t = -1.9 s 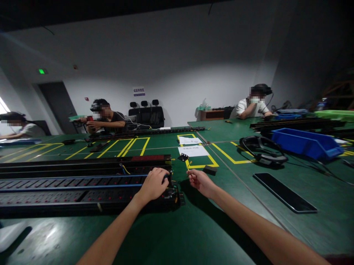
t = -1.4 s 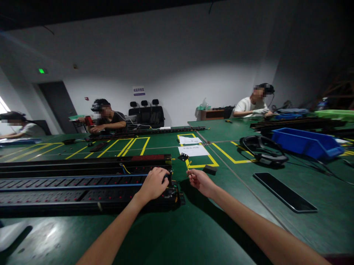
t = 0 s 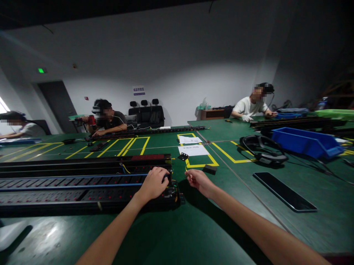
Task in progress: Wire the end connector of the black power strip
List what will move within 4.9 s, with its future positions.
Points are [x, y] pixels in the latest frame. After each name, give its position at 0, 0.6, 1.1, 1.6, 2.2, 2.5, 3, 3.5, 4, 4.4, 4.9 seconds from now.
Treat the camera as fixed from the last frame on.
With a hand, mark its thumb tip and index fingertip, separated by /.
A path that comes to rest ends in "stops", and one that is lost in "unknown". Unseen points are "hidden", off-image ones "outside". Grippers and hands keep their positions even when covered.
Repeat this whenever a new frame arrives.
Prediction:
short yellow wire: [186, 170] [184, 170] [183, 172] [182, 173] [181, 175] [179, 177] [179, 178] [178, 178] [177, 180] [177, 182] [176, 183]
right hand: [185, 173]/[187, 175] [184, 174]/[185, 176] [184, 175]/[185, 178] [183, 177]/[184, 180] [183, 179]/[183, 181] [182, 180]/[183, 182] [182, 181]/[182, 183] [181, 182]/[182, 184] [180, 183]/[181, 185] stops

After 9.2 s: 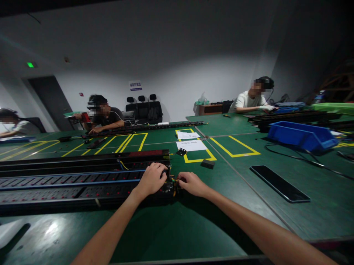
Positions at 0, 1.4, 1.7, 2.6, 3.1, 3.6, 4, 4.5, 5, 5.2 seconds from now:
short yellow wire: [174, 180] [174, 180] [174, 180] [176, 175] [185, 167] [185, 162] [186, 163] [176, 170] [171, 167] [158, 156]
left hand: [165, 173]/[168, 171] [165, 173]/[168, 171] [165, 173]/[168, 171] [166, 173]/[168, 173] [166, 173]/[168, 173] [167, 175]/[168, 178] [166, 174]/[167, 174] [172, 180]/[171, 177] [168, 172]/[167, 173] [158, 161]/[157, 162]
right hand: [180, 181]/[179, 185] [179, 182]/[178, 185] [179, 182]/[178, 185] [179, 177]/[179, 181] [184, 166]/[186, 169] [184, 164]/[189, 170] [182, 168]/[185, 169] [173, 177]/[175, 179] [176, 172]/[176, 170] [181, 168]/[185, 171]

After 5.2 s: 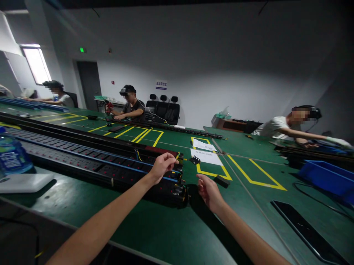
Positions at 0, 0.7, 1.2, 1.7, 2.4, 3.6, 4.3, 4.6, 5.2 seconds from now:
left hand: [177, 161]/[175, 161] [170, 158]/[171, 159] stops

